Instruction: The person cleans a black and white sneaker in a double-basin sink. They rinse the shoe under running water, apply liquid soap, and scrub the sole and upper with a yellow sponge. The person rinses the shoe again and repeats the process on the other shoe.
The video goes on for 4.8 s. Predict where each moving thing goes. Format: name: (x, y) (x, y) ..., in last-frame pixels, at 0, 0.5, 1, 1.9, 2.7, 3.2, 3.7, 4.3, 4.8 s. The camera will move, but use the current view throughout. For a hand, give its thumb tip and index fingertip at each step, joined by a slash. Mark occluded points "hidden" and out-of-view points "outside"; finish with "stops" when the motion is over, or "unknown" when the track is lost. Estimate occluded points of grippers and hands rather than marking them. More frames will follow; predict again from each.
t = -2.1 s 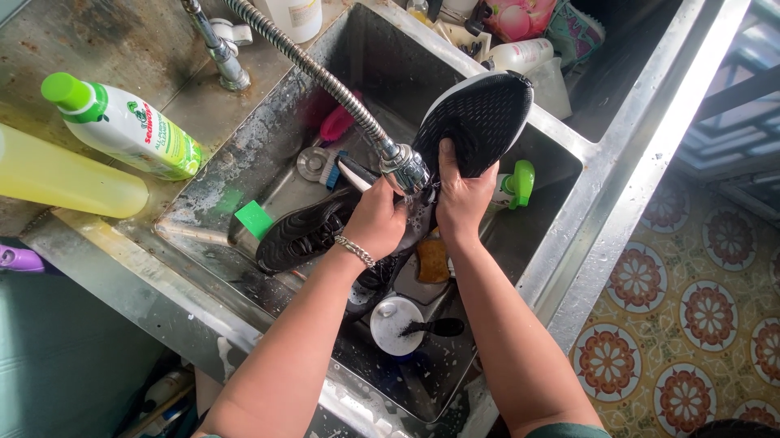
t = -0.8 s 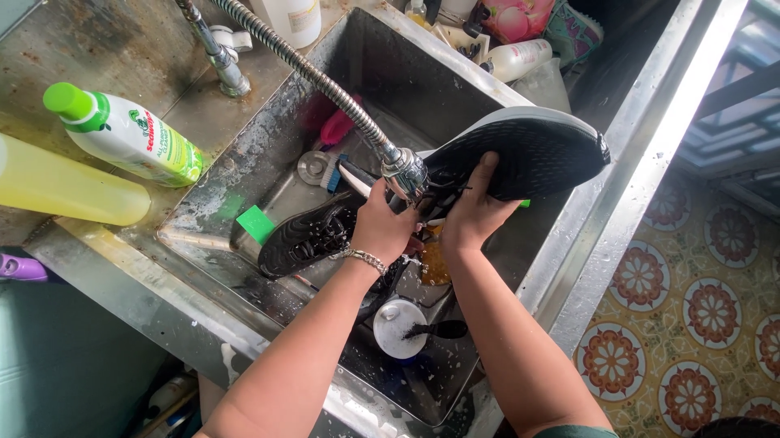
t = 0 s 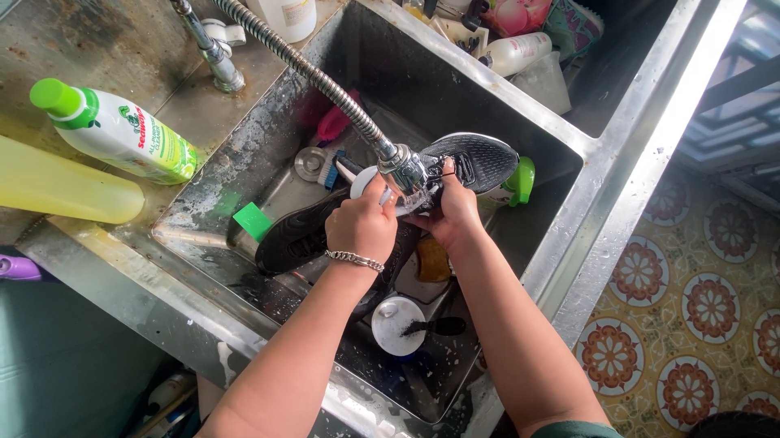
black sneaker with white sole: (441, 174) (480, 150) (482, 198) (656, 257) (569, 265) hidden hidden hidden hidden
black sneaker with white sole: (347, 172) (347, 172) (347, 172) (347, 172) (347, 172) (347, 172) (371, 179) (398, 220) (410, 257)
small black brush: (436, 326) (436, 326) (436, 326) (436, 326) (436, 326) (436, 326) (476, 296) hidden hidden
white faucet handle: (225, 33) (225, 33) (225, 33) (225, 33) (225, 33) (225, 33) (225, 33) (232, 41) (220, 51)
left hand: (389, 202)/(379, 179) (385, 184)/(386, 167) (405, 213)/(413, 181) (464, 255)/(464, 230) (572, 365)/(531, 261) (584, 362)/(535, 257) (485, 311)/(482, 314) (254, 89)/(243, 70) (324, 153)/(275, 96)
right hand: (447, 154)/(440, 180) (476, 139)/(479, 154) (478, 197)/(481, 196) (639, 341)/(630, 291) (576, 263)/(570, 273) (633, 214)/(638, 210) (420, 217)/(420, 175) (417, 217)/(434, 217) (454, 263)/(415, 265)

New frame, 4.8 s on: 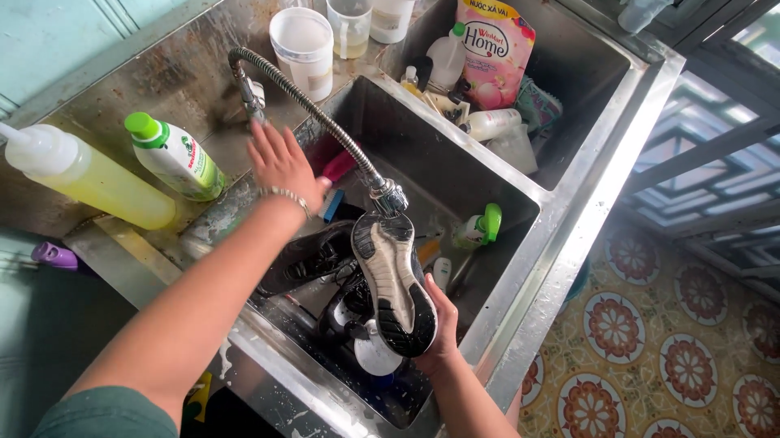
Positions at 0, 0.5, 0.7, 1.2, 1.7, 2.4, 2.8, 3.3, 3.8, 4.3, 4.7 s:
black sneaker with white sole: (394, 282) (320, 289) (308, 292) (326, 293) (326, 289) (332, 280) (338, 277) (343, 280) (335, 277) (305, 276) (303, 281)
spray bottle with green trigger: (475, 229) (475, 229) (480, 227) (468, 221) (477, 311) (417, 416) outside outside outside outside (442, 382)
left hand: (327, 180)/(293, 133) (342, 330)/(334, 306) (320, 352)/(306, 302) (326, 374)/(314, 312) (323, 367)/(309, 308) (322, 369)/(303, 309) (328, 368)/(308, 312) (333, 373)/(313, 316) (331, 369)/(309, 316) (281, 346)/(285, 298) (273, 344)/(284, 299)
right hand: (428, 276)/(395, 277) (382, 269)/(386, 270) (455, 220)/(491, 245) (489, 215)/(492, 219) (547, 291)/(528, 266) (418, 390)/(442, 352) (375, 437)/(378, 413) (354, 407)/(371, 405) (355, 422)/(372, 417) outside (471, 333)/(465, 310)

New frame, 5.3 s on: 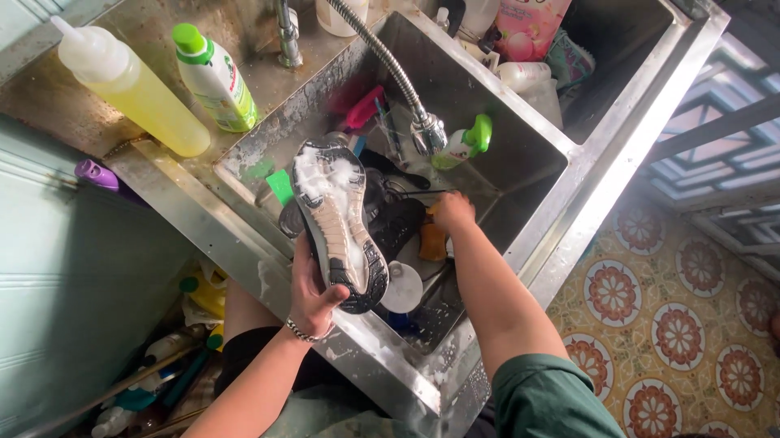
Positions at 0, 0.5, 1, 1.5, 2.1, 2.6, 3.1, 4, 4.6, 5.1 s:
black sneaker with white sole: (339, 223) (356, 232) (443, 322) (452, 332) (453, 324) (470, 322) (461, 321) (461, 316) (473, 315) (450, 328)
yellow scrubbing sponge block: (434, 211) (431, 219) (515, 284) (481, 309) (489, 307) (431, 343) (526, 296) (505, 300) (459, 318) (470, 287)
left hand: (349, 294)/(325, 220) (345, 282)/(330, 222) (408, 348)/(426, 291) (431, 375)/(433, 306) (444, 389)/(429, 320) (449, 377)/(426, 317) (435, 385)/(422, 322) stops
right hand: (432, 215)/(438, 200) (438, 229)/(446, 213) (502, 288)/(525, 258) (455, 350)/(469, 297) (462, 338)/(480, 306) (428, 367)/(437, 335) (499, 315)/(519, 289) (479, 332)/(496, 306) (447, 344)/(461, 316) (458, 315)/(472, 287)

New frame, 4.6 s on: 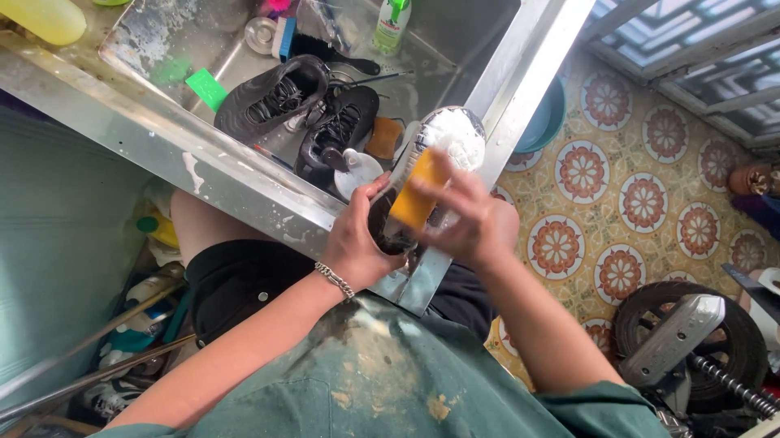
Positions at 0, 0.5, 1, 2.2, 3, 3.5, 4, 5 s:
black sneaker with white sole: (429, 176) (409, 196) (410, 190) (414, 198) (426, 183) (418, 186) (420, 182) (430, 170)
yellow scrubbing sponge block: (419, 190) (425, 154) (443, 138) (439, 133) (487, 101) (446, 158) (468, 159) (417, 220)
left hand: (408, 249)/(383, 191) (405, 251)/(380, 195) (406, 252)/(384, 193) (404, 258)/(380, 208) (405, 257)/(376, 205) (407, 251)/(374, 201) (406, 247)/(372, 198) (410, 247)/(378, 192)
right hand: (409, 214)/(416, 178) (416, 182)/(424, 146) (422, 179)/(429, 144) (427, 152)/(439, 118) (459, 129)/(473, 98) (439, 181)/(448, 147) (451, 177)/(465, 152) (403, 259)/(409, 226)

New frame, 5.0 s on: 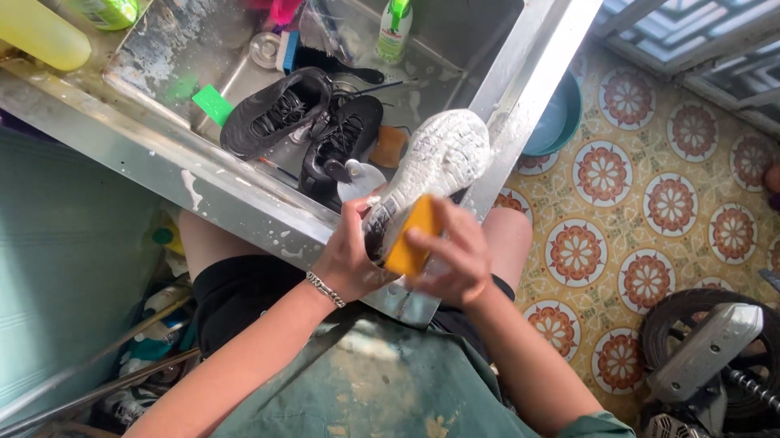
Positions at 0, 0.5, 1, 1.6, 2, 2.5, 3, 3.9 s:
black sneaker with white sole: (429, 183) (438, 201) (458, 181) (454, 197) (447, 224) (436, 215) (414, 214) (366, 216)
yellow scrubbing sponge block: (413, 236) (482, 236) (447, 263) (438, 289) (501, 239) (431, 300) (415, 294) (423, 238)
left hand: (409, 263)/(375, 206) (451, 265)/(427, 195) (458, 268)/(458, 202) (423, 240)/(447, 182) (445, 237)/(456, 182) (430, 273)/(444, 194) (427, 294)/(399, 196) (402, 293)/(389, 197)
right hand: (399, 276)/(405, 242) (437, 275)/(468, 241) (420, 287)/(447, 255) (428, 341)/(441, 287) (466, 281)/(498, 247) (416, 341)/(445, 289) (402, 304)/(425, 272) (405, 266)/(431, 230)

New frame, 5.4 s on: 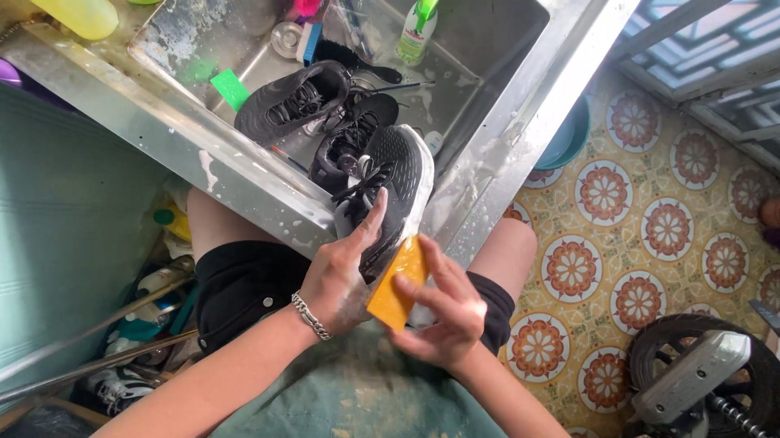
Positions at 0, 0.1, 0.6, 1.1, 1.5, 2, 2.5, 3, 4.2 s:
black sneaker with white sole: (388, 201) (389, 197) (390, 217) (375, 271) (368, 270) (354, 274) (346, 268) (348, 267) (320, 223)
yellow scrubbing sponge block: (397, 282) (431, 235) (410, 251) (421, 264) (465, 196) (418, 237) (420, 225) (442, 185) (465, 215)
left hand: (382, 267)/(394, 190) (397, 289)/(394, 196) (390, 316)/(391, 212) (371, 366)/(376, 238) (355, 364)/(368, 248) (337, 358)/(349, 261) (326, 356)/(341, 271) (320, 350)/(337, 280) (395, 266)/(412, 213)
right hand: (394, 291)/(404, 274) (402, 269)/(411, 263) (390, 285)/(408, 253) (417, 289)/(435, 248) (439, 230)/(460, 208) (421, 277)/(424, 235) (415, 248)/(428, 214) (425, 220)/(436, 192) (446, 232)/(472, 206)

